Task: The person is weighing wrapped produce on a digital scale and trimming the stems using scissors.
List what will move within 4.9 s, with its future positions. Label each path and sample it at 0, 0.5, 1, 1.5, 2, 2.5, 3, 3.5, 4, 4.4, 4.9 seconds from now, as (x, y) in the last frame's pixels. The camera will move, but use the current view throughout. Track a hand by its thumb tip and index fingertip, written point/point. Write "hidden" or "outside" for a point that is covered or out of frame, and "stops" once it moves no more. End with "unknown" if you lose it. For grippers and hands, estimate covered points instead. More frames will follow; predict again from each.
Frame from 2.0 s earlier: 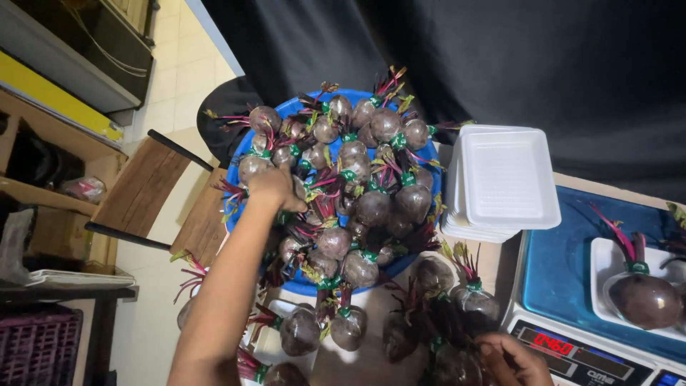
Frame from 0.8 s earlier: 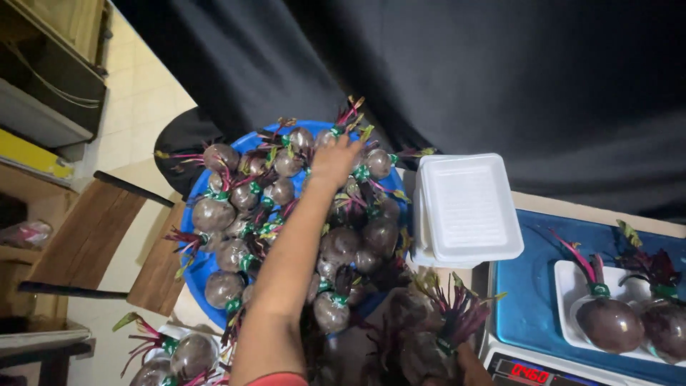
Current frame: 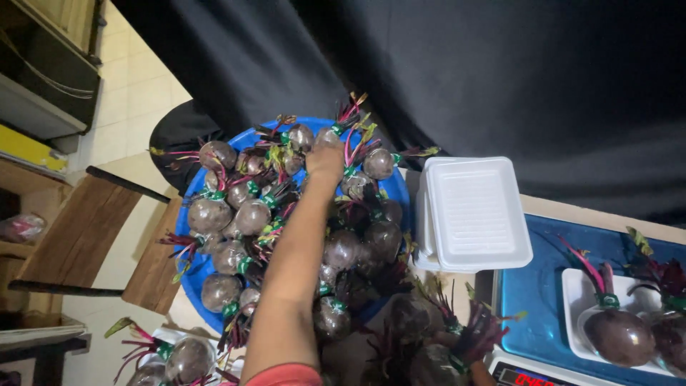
wrapped beet with dark patch: (437, 367) (445, 365) (446, 372) outside outside outside outside outside outside (617, 342) (610, 335)
wrapped beet with trimmed stems: (327, 140) (326, 144) (321, 190) (411, 329) (413, 359) outside outside stops
wrapped beet with long pink stem: (618, 337) (618, 337) (618, 337) (618, 337) (618, 337) (618, 337) (618, 337) (618, 337) (607, 333) outside outside
left hand: (337, 157)/(339, 152) (335, 172)/(324, 135) (323, 212)/(321, 170) (400, 352)/(401, 298) outside/(420, 345) outside outside outside outside outside/(610, 334) (661, 368)/(613, 338)
right hand: (506, 303)/(511, 283) (515, 346)/(502, 325) outside/(455, 337) outside outside outside outside outside (585, 357)/(618, 310) outside outside

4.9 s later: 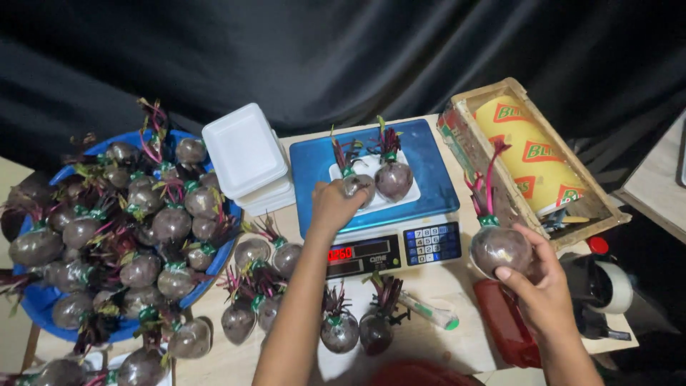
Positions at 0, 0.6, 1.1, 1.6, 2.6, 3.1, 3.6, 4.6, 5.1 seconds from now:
wrapped beet with long pink stem: (501, 251) (475, 254) (459, 262) (388, 316) (208, 303) (211, 292) (208, 297) stops
small wrapped beet with dark stems: (375, 332) (375, 332) (375, 332) (376, 331) (378, 329) (372, 316) (278, 266) (269, 276) (269, 276)
round wrapped beet with bushy stems: (71, 311) (71, 311) (71, 311) (71, 311) (71, 311) (71, 311) (71, 311) (71, 304) (49, 311)
left hand: (366, 191)/(358, 191) (234, 281)/(227, 259) (252, 311)/(245, 285) (386, 348)/(367, 298) (230, 300)/(187, 293) (226, 293)/(189, 285) (144, 318)/(132, 319) (88, 290)/(43, 304) (56, 293)/(28, 310)
right hand: (499, 270)/(515, 227) (481, 277)/(488, 226) (464, 287)/(469, 232) (392, 343)/(399, 281) (374, 333)/(391, 308) (367, 330)/(387, 288) (285, 285)/(285, 235) (291, 287)/(297, 242) (290, 275)/(292, 237)

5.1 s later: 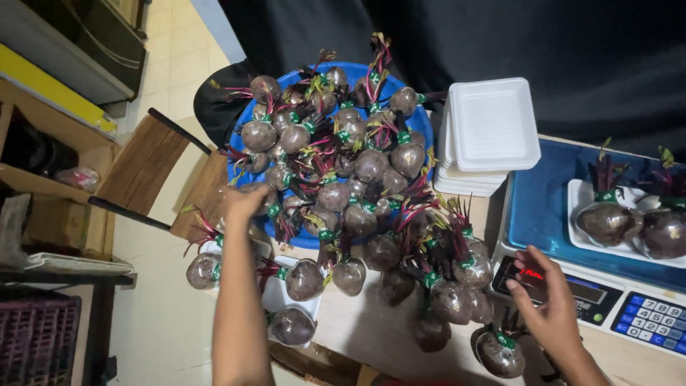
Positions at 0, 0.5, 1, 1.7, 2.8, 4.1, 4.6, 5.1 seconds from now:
large wrapped beet with dark leaves: (663, 233) (663, 233) (663, 233) (663, 233) (663, 233) outside outside outside
round wrapped beet with bushy stems: (255, 198) (431, 234) (489, 248) (532, 262) (602, 378) (629, 376) stops
wrapped beet with thin red stems: (258, 135) (258, 135) (257, 129) (360, 152) (511, 273) outside outside outside
left hand: (270, 187)/(241, 189) (431, 228)/(431, 222) (267, 130)/(256, 113) (358, 167)/(355, 135) (520, 291)/(502, 255) outside/(670, 218) (538, 258)/(487, 231) (419, 293)/(392, 277)
right hand: (510, 283)/(528, 245) (464, 228)/(433, 208) (508, 254)/(497, 220) (570, 271)/(531, 245) outside/(620, 360) outside outside outside

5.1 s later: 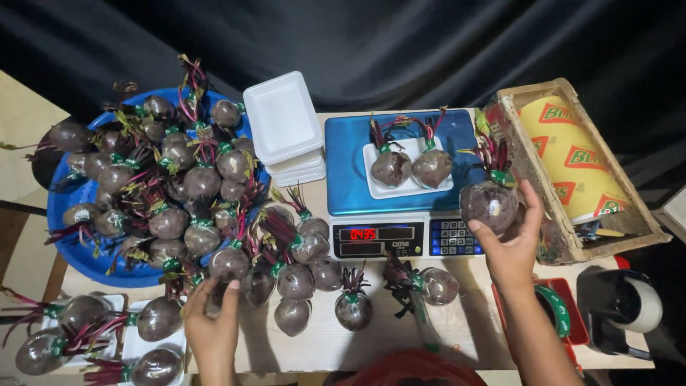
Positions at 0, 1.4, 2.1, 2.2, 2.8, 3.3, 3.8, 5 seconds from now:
wrapped beet with dark patch: (390, 168) (390, 168) (390, 168) (390, 168) (382, 164) (498, 197) (493, 215) (490, 227)
large wrapped beet with dark leaves: (489, 206) (404, 269) (349, 254) (345, 253) (350, 235) (383, 171) (394, 169) (383, 165)
left hand: (232, 284)/(215, 279) (396, 288)/(395, 270) (351, 271)/(322, 241) (346, 270)/(318, 241) (365, 254)/(328, 222) (402, 179)/(365, 160) (409, 185)/(375, 153) (434, 302)/(426, 273)
right hand: (475, 222)/(525, 182) (393, 295)/(421, 239) (415, 220)/(419, 190) (399, 205)/(405, 168) (375, 181)/(388, 140) (481, 208)/(532, 166) (486, 232)/(531, 193) (487, 243)/(522, 202)

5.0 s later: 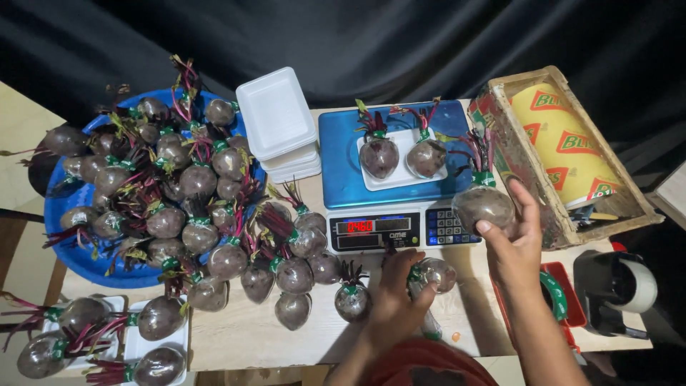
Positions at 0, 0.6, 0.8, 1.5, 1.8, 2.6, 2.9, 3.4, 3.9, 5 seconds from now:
wrapped beet with dark patch: (483, 210) (475, 218) (459, 218) (319, 248) (278, 264) (260, 243) stops
wrapped beet with green-tipped stems: (109, 179) (109, 179) (109, 179) (109, 179) (109, 179) (102, 177) (125, 174) (78, 219) (98, 257) (98, 257)
wrapped beet with red stems and one leaf: hidden hidden hidden hidden hidden hidden hidden hidden (91, 202) (78, 165)
left hand: (430, 285)/(421, 257) (428, 304)/(427, 279) (416, 305)/(414, 283) (292, 284)/(273, 251) (255, 281)/(248, 252) (97, 177)/(91, 171) (125, 169)/(97, 160) (74, 209)/(60, 219) (94, 190)/(90, 180) (84, 182)/(81, 148)
right hand: (481, 224)/(513, 183) (468, 231)/(500, 191) (451, 231)/(483, 192) (302, 274)/(322, 220) (263, 290)/(262, 236) (281, 285)/(272, 251) (297, 277)/(288, 251) (287, 269)/(279, 250) (288, 272)/(278, 256) (293, 258)/(283, 245)

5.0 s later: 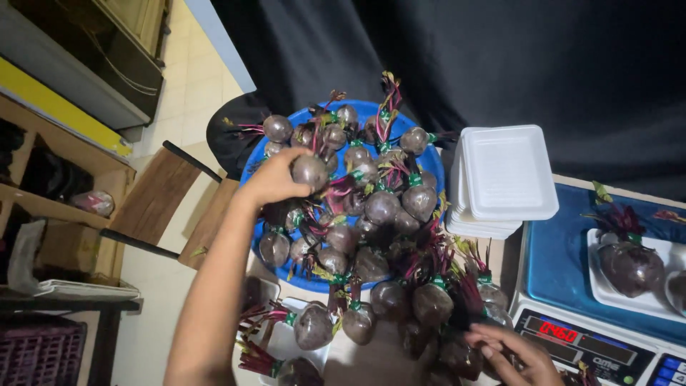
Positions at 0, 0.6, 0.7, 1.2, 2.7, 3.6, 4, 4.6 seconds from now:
wrapped beet with red stems and one leaf: (309, 173) (465, 291) (473, 297) (499, 316) (498, 327) outside outside outside
wrapped beet with long leafy stems: hidden hidden hidden (331, 190) (326, 247) (417, 329) (444, 377) outside
left hand: (310, 191)/(314, 157) (360, 205)/(365, 207) (349, 213)/(354, 211) (342, 197)/(348, 184) (316, 250)/(324, 225) (390, 337)/(417, 321) outside/(431, 355) outside
right hand: (483, 347)/(472, 324) (487, 272)/(453, 251) (497, 282)/(464, 260) (524, 305)/(488, 285) (516, 337)/(499, 305) outside outside outside/(517, 365)

